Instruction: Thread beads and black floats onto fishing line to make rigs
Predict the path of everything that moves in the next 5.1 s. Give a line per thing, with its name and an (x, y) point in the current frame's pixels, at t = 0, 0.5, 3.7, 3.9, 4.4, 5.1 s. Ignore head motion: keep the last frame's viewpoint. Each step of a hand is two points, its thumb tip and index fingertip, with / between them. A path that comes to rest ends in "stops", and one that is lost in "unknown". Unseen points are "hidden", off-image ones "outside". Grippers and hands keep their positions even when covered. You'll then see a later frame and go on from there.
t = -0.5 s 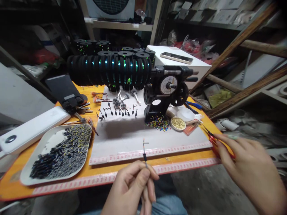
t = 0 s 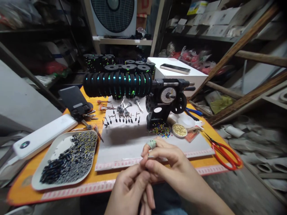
fishing line with black float: (147, 158) (162, 155) hidden (147, 147) (142, 146) (141, 145)
left hand: (170, 169)/(176, 176) (165, 171)/(171, 153) (106, 169)/(104, 172) (90, 170)/(93, 169) (117, 176)/(122, 175) (137, 180)/(135, 181)
right hand: (162, 161)/(162, 168) (175, 150)/(172, 158) unknown

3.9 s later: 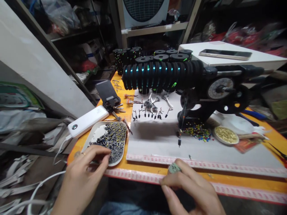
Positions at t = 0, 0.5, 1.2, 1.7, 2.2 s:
fishing line with black float: (179, 143) (173, 141) (174, 141) (170, 139) (171, 140)
left hand: (127, 154)/(129, 153) (152, 165)/(156, 165) (176, 176)/(171, 175) (176, 175)/(169, 166) (179, 177)/(169, 163)
right hand: (188, 180)/(183, 188) (185, 181)/(180, 191) (184, 190)/(186, 204) (184, 186)/(183, 202) (185, 184)/(187, 203)

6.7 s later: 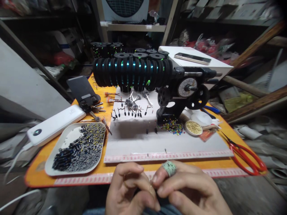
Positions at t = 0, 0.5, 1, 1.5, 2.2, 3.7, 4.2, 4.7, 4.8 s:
fishing line with black float: (147, 131) (153, 133) (156, 143) (150, 144) (160, 148) (156, 149) (145, 147) (144, 139) (145, 139)
small metal swivel: hidden hidden hidden hidden hidden (174, 173) (157, 164) (160, 161) (161, 160)
right hand: (177, 193)/(174, 193) (177, 189)/(173, 204) unknown

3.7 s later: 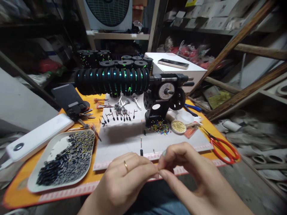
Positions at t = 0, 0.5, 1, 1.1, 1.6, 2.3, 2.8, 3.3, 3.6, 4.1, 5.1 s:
fishing line with black float: (142, 152) (132, 152) (131, 144) (133, 144) (139, 147) (137, 149) (133, 147) (140, 153) (136, 150) (136, 148) (133, 147)
small metal swivel: (159, 173) (143, 167) (146, 163) (147, 163) (149, 159) hidden hidden hidden (140, 160) (143, 162) (144, 170)
left hand: (171, 172)/(179, 173) (154, 164)/(160, 172) (153, 154)/(160, 157) (155, 154)/(163, 156) (161, 156)/(166, 161) (158, 158)/(162, 164) (157, 159)/(160, 164) (160, 155)/(157, 162) (158, 157)/(158, 163) (155, 165)/(160, 162) (158, 166)/(162, 169)
right hand: (184, 167)/(184, 168) (179, 173)/(170, 177) (178, 163)/(173, 167) (176, 163)/(169, 165) (175, 162)/(179, 174) (167, 167)/(162, 171) (165, 160)/(159, 165) (165, 159)/(158, 161) (165, 160)/(159, 158) (166, 159)/(165, 165) (163, 162)/(166, 168)

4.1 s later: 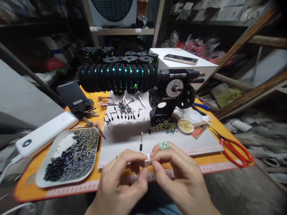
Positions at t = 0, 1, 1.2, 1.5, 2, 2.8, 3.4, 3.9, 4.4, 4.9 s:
small metal swivel: (148, 162) (150, 170) (150, 167) (149, 163) (148, 166) (150, 167) (151, 170) (149, 173) (152, 173) (151, 170)
left hand: (160, 165)/(166, 163) (164, 166)/(169, 170) (166, 166)/(169, 168) (161, 163)/(165, 168) (161, 164)/(165, 171) (161, 167)/(165, 169) (164, 170)/(169, 174) (164, 171)/(164, 178) (167, 172)/(167, 178) (167, 173)/(170, 180)
right hand: (172, 160)/(172, 166) (169, 163)/(172, 170) (170, 162)/(174, 169) (171, 164)/(171, 167) (170, 162)/(169, 168) (171, 163)/(168, 168) (168, 165)/(169, 174) (175, 173)/(167, 166) (177, 170)/(170, 171) (173, 169)/(171, 173)

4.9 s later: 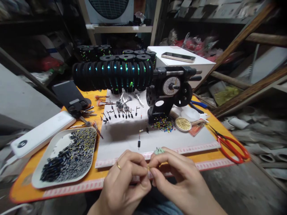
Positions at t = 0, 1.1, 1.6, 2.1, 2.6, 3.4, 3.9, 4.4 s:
fishing line with black float: (139, 144) (151, 138) (151, 136) (147, 138) (154, 136) (159, 137) (158, 137) (154, 139)
left hand: (164, 171)/(167, 178) (161, 165)/(169, 165) (157, 154)/(162, 156) (154, 156)/(158, 159) (153, 156)/(156, 158) stops
right hand: (170, 167)/(168, 171) (175, 165)/(174, 168) (175, 154)/(172, 157) (172, 155)/(170, 156) (175, 154)/(173, 155) (181, 156)/(178, 156) stops

